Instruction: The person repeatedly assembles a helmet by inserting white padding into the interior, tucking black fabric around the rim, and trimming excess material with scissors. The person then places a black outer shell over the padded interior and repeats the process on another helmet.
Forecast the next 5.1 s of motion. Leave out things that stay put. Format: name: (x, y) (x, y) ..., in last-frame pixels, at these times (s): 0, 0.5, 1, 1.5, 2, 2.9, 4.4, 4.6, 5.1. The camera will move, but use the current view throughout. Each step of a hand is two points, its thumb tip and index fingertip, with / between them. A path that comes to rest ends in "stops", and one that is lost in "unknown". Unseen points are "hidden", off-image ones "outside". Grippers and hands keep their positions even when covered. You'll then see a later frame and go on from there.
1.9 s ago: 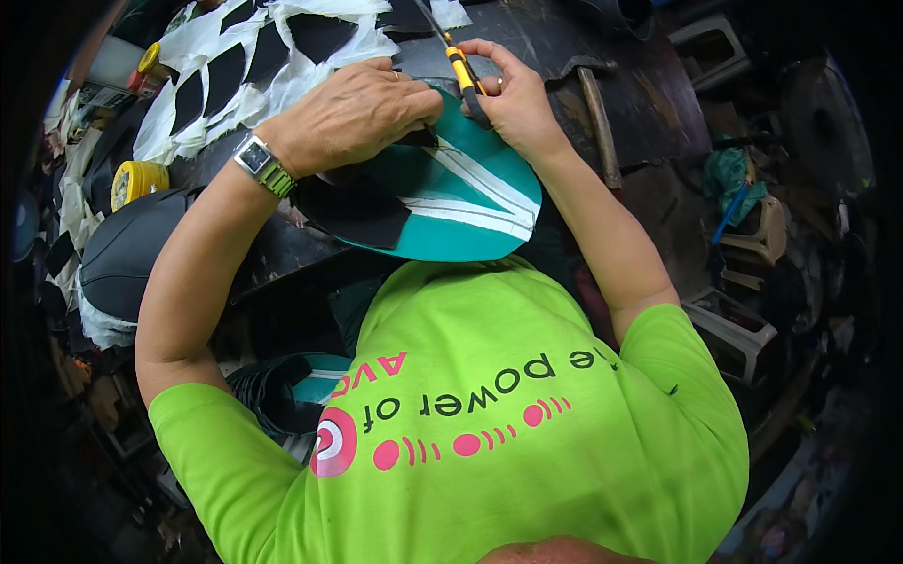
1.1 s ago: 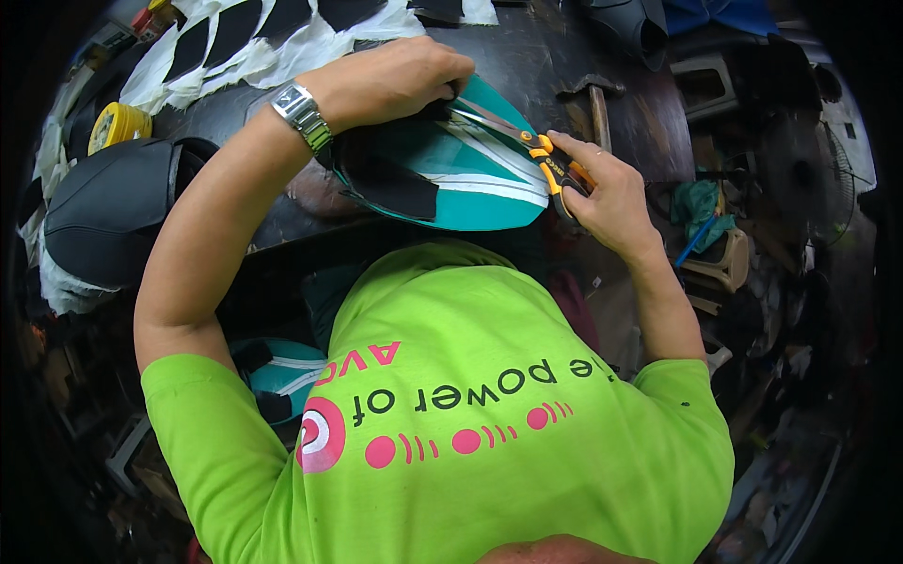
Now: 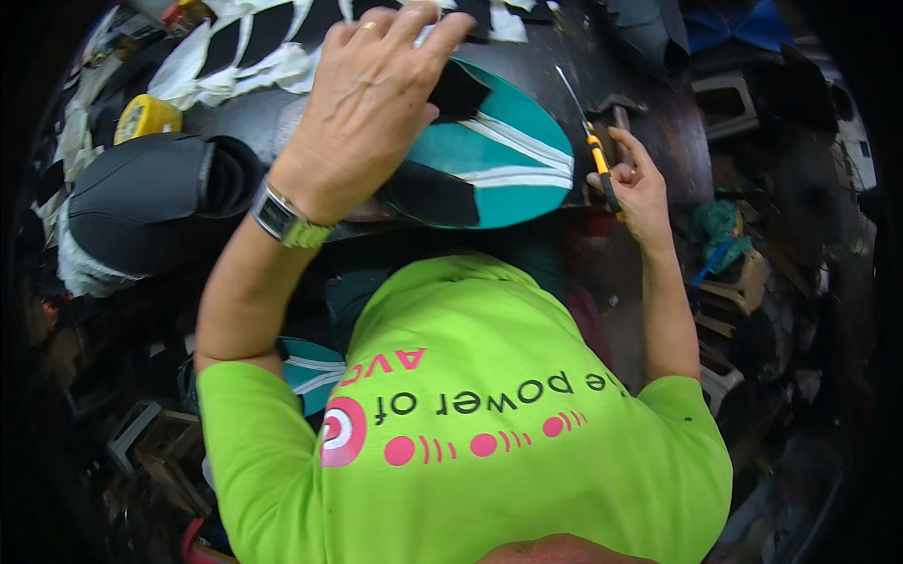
black shoe upper with teal lining: (466, 148) (466, 148) (452, 136) (458, 141) stops
orange and black scissors: (594, 145) (583, 113) (586, 116) (589, 120) stops
white fabric lining with black tongue: (212, 47) (212, 47) (214, 47) (245, 6) (348, 25) (627, 62) (441, 252) (429, 215) (419, 179)
left hand: (420, 80)/(462, 29) (330, 3)/outside (216, 69)/(216, 61) outside (341, 67)/(239, 4) (323, 27)/outside (390, 266)/(364, 221) (384, 228)/(379, 192) (375, 186)/(387, 161)
right hand: (592, 180)/(604, 138) (589, 134)/(586, 98) (470, 69)/(449, 42) (409, 16)/outside outside (719, 59)/(698, 11) (500, 239)/(514, 220) (496, 209)/(477, 182) (481, 172)/(463, 147)

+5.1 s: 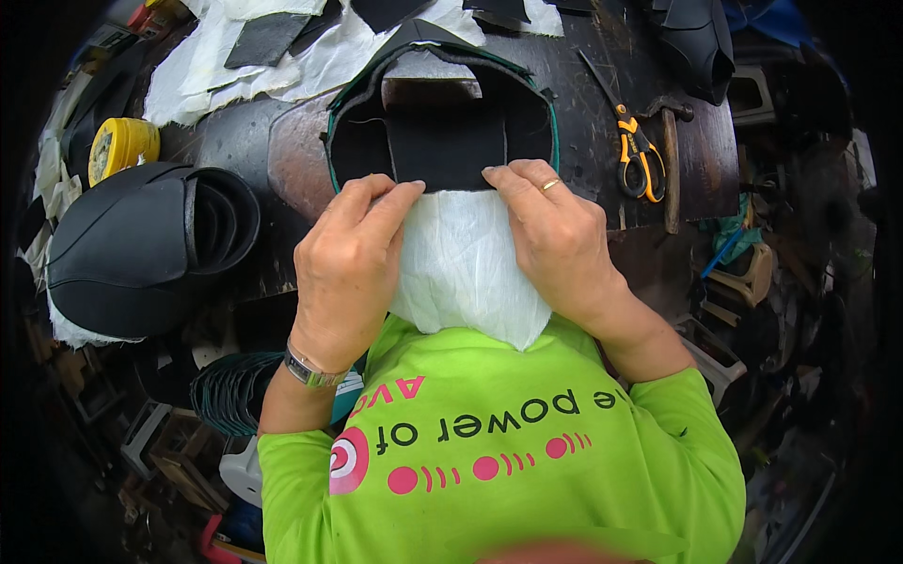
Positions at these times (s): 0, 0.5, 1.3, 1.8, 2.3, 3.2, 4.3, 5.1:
black shoe upper with teal lining: (442, 120) (442, 120) (445, 126) (444, 151) (343, 236) (424, 160) (409, 148) (406, 139)
white fabric lining with black tongue: (454, 223) (454, 225) (460, 229) (478, 235) (370, 398) (436, 245) (438, 270) (441, 233)
left hand: (395, 217)/(410, 189) (397, 208)/(406, 190) (410, 216)/(410, 196) (446, 161)/(448, 137) (289, 181)/(363, 99) (417, 145)/(413, 111) (388, 259)/(358, 219) (382, 207)/(384, 189)
right hand: (517, 199)/(498, 171) (512, 187)/(499, 166) (507, 181)/(495, 165) (515, 208)/(515, 188) (394, 341)/(351, 287) (496, 212)/(508, 147) (496, 239)/(486, 205) (481, 178)/(459, 154)

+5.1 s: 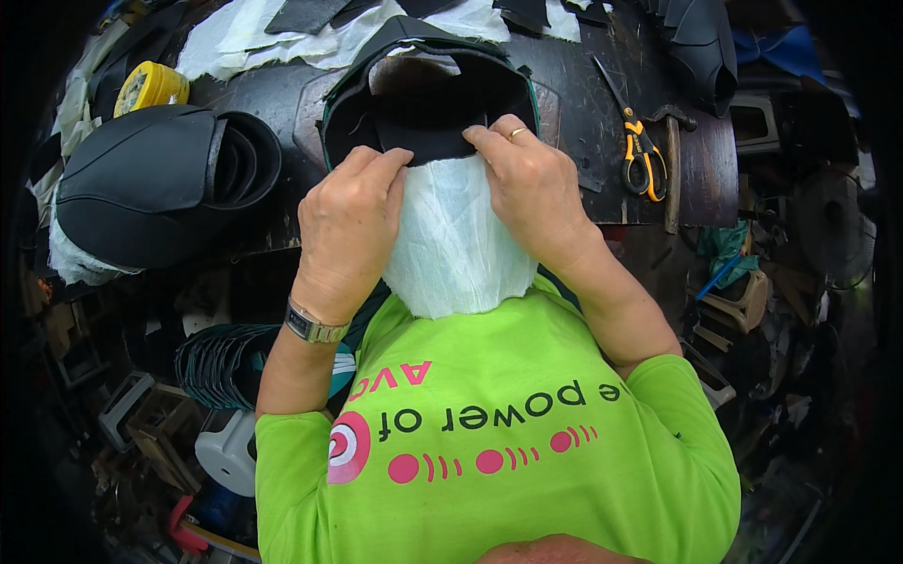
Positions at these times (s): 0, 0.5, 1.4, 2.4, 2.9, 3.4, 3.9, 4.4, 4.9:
black shoe upper with teal lining: (430, 110) (432, 110) (436, 109) (379, 160) (334, 177) (326, 188) (439, 137) (446, 131) (446, 131)
white fabric lining with black tongue: (451, 204) (453, 203) (452, 209) (305, 259) (322, 343) (304, 347) (468, 240) (485, 241) (456, 236)
left hand: (399, 172)/(403, 156) (398, 179)/(404, 156) (391, 169)/(408, 136) (401, 187)/(398, 120) (320, 218)/(344, 155) (337, 234)/(339, 163) (423, 134)/(413, 126) (472, 185)/(462, 93) (405, 243)/(395, 212)
right hand: (494, 159)/(476, 134) (491, 152)/(477, 135) (490, 153)/(478, 133) (429, 244)/(418, 150) (368, 282)/(333, 244) (400, 245)/(385, 181) (490, 151)/(478, 94) (523, 167)/(513, 141) (503, 203)/(499, 160)

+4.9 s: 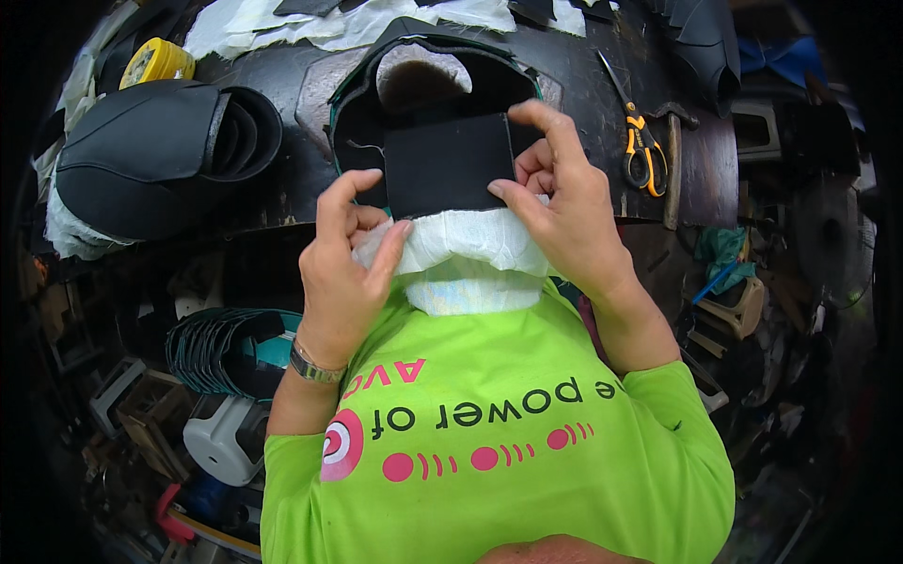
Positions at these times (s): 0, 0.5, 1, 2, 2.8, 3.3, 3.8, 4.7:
black shoe upper with teal lining: (437, 110) (434, 111) (441, 112) (437, 109) (386, 92) (444, 120) (451, 122) (462, 126)
white fabric lining with black tongue: (454, 219) (459, 208) (462, 210) (454, 221) (453, 224) (471, 200) (459, 205) (449, 200)
left hand: (402, 224)/(394, 191) (406, 186)/(417, 164) (401, 180)/(412, 160) (459, 126)/(460, 79) (483, 164)/(441, 94) (485, 194)/(472, 118) (526, 208)/(498, 147) (457, 165)/(456, 154)
right hand: (503, 188)/(501, 144) (501, 155)/(482, 128) (502, 147)/(485, 122) (523, 142)/(494, 107) (506, 146)/(476, 61) (542, 129)/(517, 105) (540, 163)/(510, 107) (558, 155)/(537, 135)

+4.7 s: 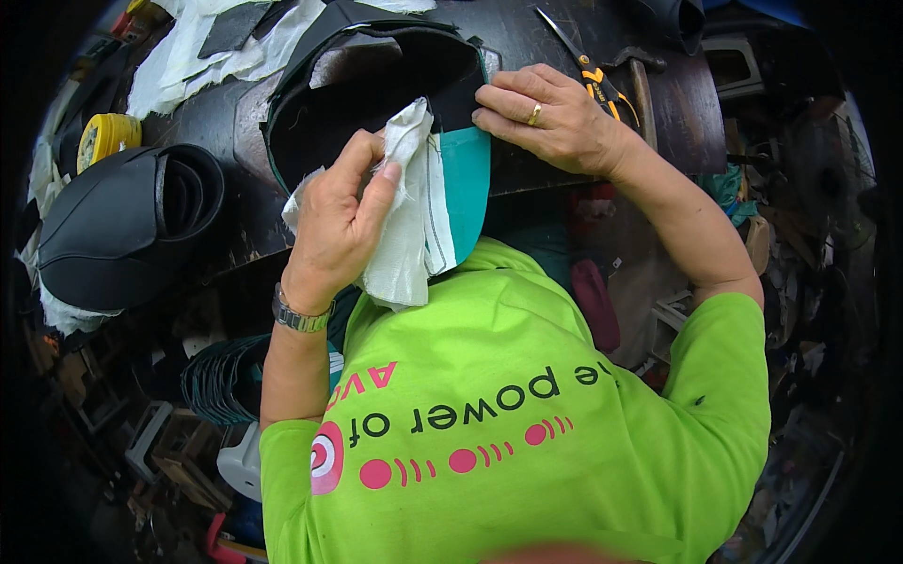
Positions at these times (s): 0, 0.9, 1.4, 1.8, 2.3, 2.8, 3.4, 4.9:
black shoe upper with teal lining: (388, 127) (388, 122) (385, 116) (388, 113) (390, 111) (414, 99) (408, 100) (410, 116)
white fabric lining with black tongue: (395, 204) (412, 204) (428, 206) (437, 202) (441, 201) (450, 186) (445, 153) (462, 156)
left hand: (395, 168)/(394, 154) (479, 256)/(458, 174) (479, 240)/(461, 125) (469, 226)/(433, 105) (474, 232)/(463, 120) (429, 173)/(412, 116) (384, 186)/(356, 159) (339, 146)/(331, 142)
right hand: (508, 128)/(479, 114) (457, 60)/(445, 46) (481, 124)/(486, 129) (495, 96)/(498, 90) (510, 87)/(511, 84) (494, 73)/(492, 13) (408, 213)/(407, 138) (390, 188)/(381, 165)

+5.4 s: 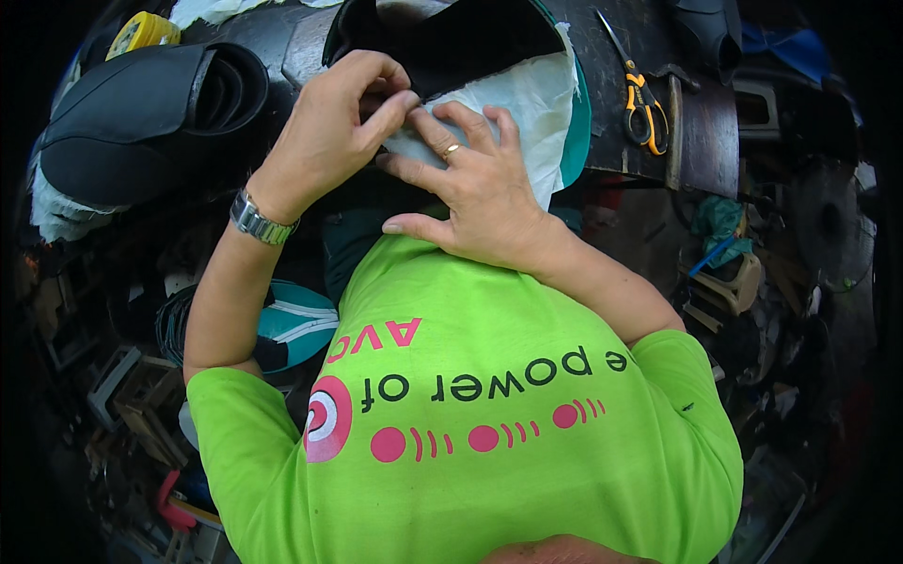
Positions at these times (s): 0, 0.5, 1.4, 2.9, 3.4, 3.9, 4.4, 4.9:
black shoe upper with teal lining: (466, 70) (457, 60) (445, 57) (453, 50) (461, 47) (454, 45) (424, 60) (412, 64)
white fabric lining with black tongue: (501, 120) (481, 146) (471, 152) (498, 94) (501, 100) (496, 112) (465, 125) (451, 140)
wooden-handled hammer: (676, 124) (676, 124) (676, 124) (731, 66) (505, 103) (473, 33) (448, 27) (442, 24)
left hand: (398, 104)/(396, 83) (393, 113)/(401, 65) (357, 127)/(364, 111) outside outside outside outside outside
right hand: (391, 225)/(395, 166) (427, 95)/(423, 77) (432, 123)/(415, 113) (686, 97)/(717, 42) (522, 149)/(508, 93) (476, 72)/(460, 20) (449, 55)/(430, 9) (448, 53)/(427, 7)

